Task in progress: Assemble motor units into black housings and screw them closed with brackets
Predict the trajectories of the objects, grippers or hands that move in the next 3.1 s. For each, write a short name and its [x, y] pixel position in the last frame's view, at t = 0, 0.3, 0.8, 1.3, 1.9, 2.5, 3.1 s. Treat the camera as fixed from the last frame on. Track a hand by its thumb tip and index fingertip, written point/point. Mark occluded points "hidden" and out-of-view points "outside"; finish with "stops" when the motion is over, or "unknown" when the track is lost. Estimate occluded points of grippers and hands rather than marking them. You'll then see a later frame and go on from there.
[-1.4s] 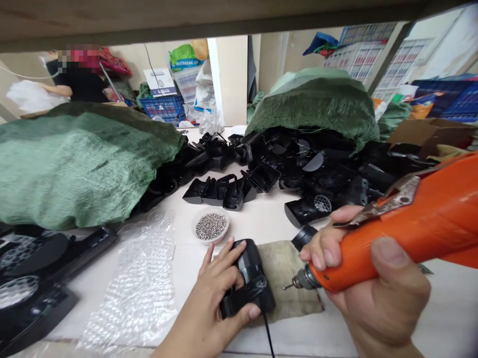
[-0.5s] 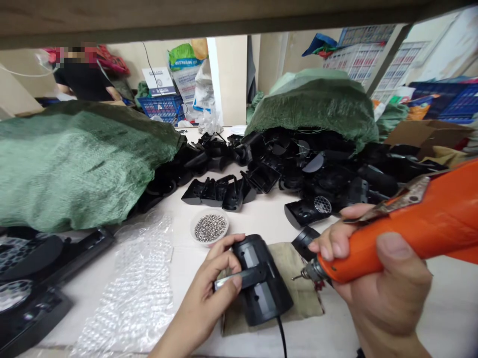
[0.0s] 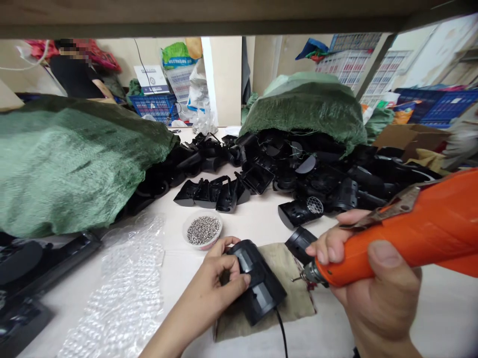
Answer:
orange electric screwdriver: [407, 233] [402, 232] [417, 240] [406, 253] [342, 274] [338, 276] [327, 273]
assembled black housing with cord: [256, 281] [256, 282] [261, 288] [253, 283] [256, 293] stops
black mounting bracket: [248, 278] [249, 275] [258, 285] [249, 276] [255, 291] stops
left hand: [250, 274]/[233, 287] [253, 271]/[238, 283] [258, 278]/[240, 289] [249, 270]/[230, 298] [253, 288]/[233, 312] stops
right hand: [376, 237]/[348, 220] [364, 238]/[341, 220] [379, 247]/[350, 223] [399, 253]/[355, 225] unknown

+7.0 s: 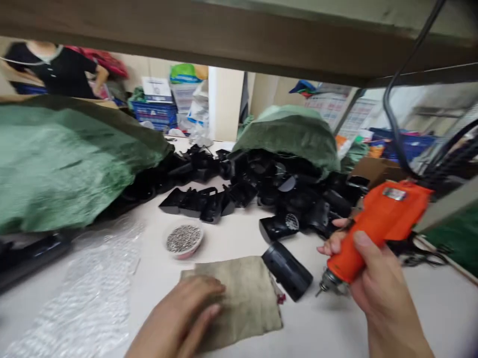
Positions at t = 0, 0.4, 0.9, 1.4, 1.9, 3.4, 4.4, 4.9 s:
orange electric screwdriver: [375, 227] [394, 220] [294, 185] stops
black housing half with clear lens: [279, 227] [281, 226] [264, 245] [239, 271] hidden [235, 301] [235, 288] [234, 287]
motor unit with circuit board and power cord: [338, 286] [338, 286] [338, 286] [341, 292] [363, 301] [280, 302] [238, 289] [238, 289]
folded beige cloth: [233, 300] [223, 299] stops
left hand: [211, 310]/[223, 291] [270, 236]/[280, 239] unknown
right hand: [358, 232]/[342, 224] [384, 236]/[386, 224] [365, 297]/[354, 275] [368, 302]/[359, 292] [399, 296]/[394, 280] [294, 303]/[289, 303] [245, 281]/[240, 286] [244, 280]/[245, 287]

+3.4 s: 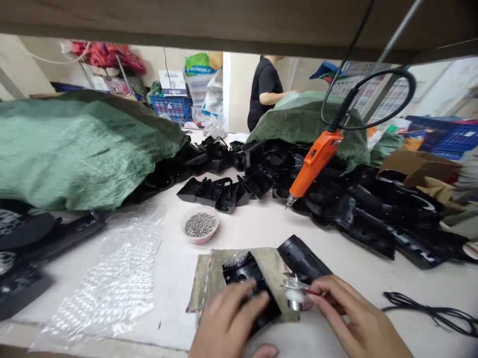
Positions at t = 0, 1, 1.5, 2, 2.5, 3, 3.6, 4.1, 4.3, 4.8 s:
black housing half with clear lens: [250, 286] [250, 275] [249, 274] [250, 273] [250, 275] [251, 275] [251, 272] [250, 266] stops
motor unit with circuit board and power cord: [296, 293] [252, 277] [252, 277] [251, 277] [251, 277] [251, 275] [253, 276] [251, 271] [248, 273] [254, 274]
left hand: [269, 343]/[265, 289] [247, 304]/[232, 253] [245, 303]/[233, 252] [245, 303]/[235, 254] [246, 297]/[233, 253] [245, 304]/[237, 257] [238, 307]/[237, 275] [249, 301]/[253, 299] [248, 304]/[253, 304] [256, 301]/[260, 302]
right hand: [312, 296]/[307, 295] [260, 269]/[255, 273] [259, 269]/[259, 275] [267, 270]/[261, 280] [290, 312]/[285, 292] [283, 302]/[278, 310] [266, 300]/[256, 306] [268, 294]/[257, 292] [296, 299]/[287, 294] [280, 280]/[272, 287]

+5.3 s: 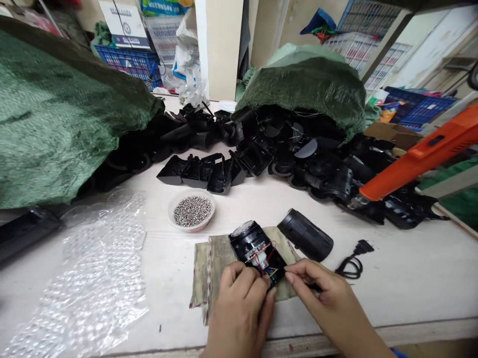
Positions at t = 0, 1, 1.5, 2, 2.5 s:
black housing half with clear lens: [257, 254] [262, 247] [256, 237] [267, 250] [261, 251]
motor unit with circuit board and power cord: [259, 259] [266, 252] [267, 252] [267, 252] [261, 254]
left hand: [268, 287]/[274, 288] [263, 285]/[273, 279] [260, 291]/[273, 277] [256, 285]/[264, 271] [258, 293]/[267, 273]
right hand: [289, 272]/[285, 277] [284, 250]/[284, 251] [258, 244]/[256, 250] [323, 250]/[318, 230] [314, 254]/[310, 224]

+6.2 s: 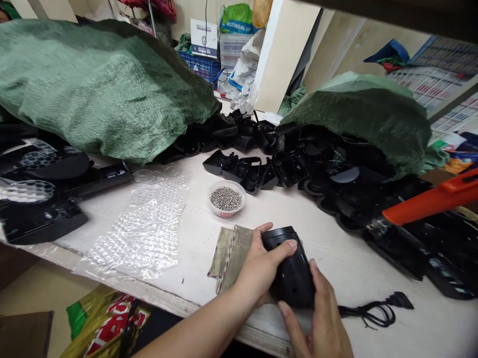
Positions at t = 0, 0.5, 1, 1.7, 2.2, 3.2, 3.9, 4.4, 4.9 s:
black housing cover half: [288, 265] [288, 265] [287, 262] [289, 260] [333, 305] [281, 265] stops
black housing half with clear lens: [280, 278] [281, 279] [280, 274] [281, 268] [324, 315] [274, 271] stops
left hand: [295, 241]/[274, 225] [293, 236]/[266, 221] [294, 237]/[263, 223] [297, 258]/[296, 256] outside/[330, 265] [246, 224]/[245, 228] [247, 206]/[246, 210] [274, 237]/[270, 238] [277, 237]/[266, 239]
right hand: [284, 299]/[312, 265] [285, 296]/[316, 263] [285, 289]/[314, 261] [342, 314]/[334, 315] [347, 292]/[319, 259] [241, 211]/[246, 216] [282, 206]/[275, 206] [303, 240]/[299, 245] [304, 245]/[294, 245]

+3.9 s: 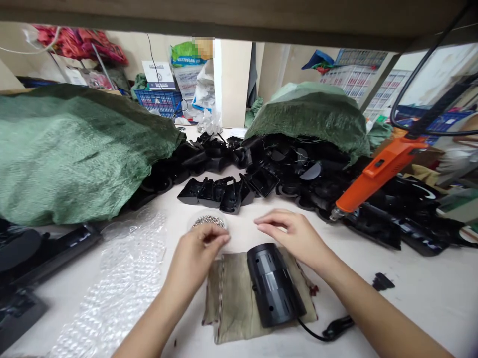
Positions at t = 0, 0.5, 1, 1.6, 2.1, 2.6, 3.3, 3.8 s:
left hand: [226, 234]/[227, 238] [258, 259]/[256, 261] [260, 258]/[252, 262] [211, 229]/[211, 229] [210, 227]/[206, 228] [208, 230]/[211, 229] [269, 306]/[267, 283] [275, 307]/[258, 274]
right hand: [258, 224]/[252, 226] [287, 251]/[286, 257] [289, 257]/[281, 259] [233, 232]/[232, 238] [211, 230]/[216, 226] [216, 216]/[219, 219] [304, 287]/[301, 291] [312, 318]/[297, 294]

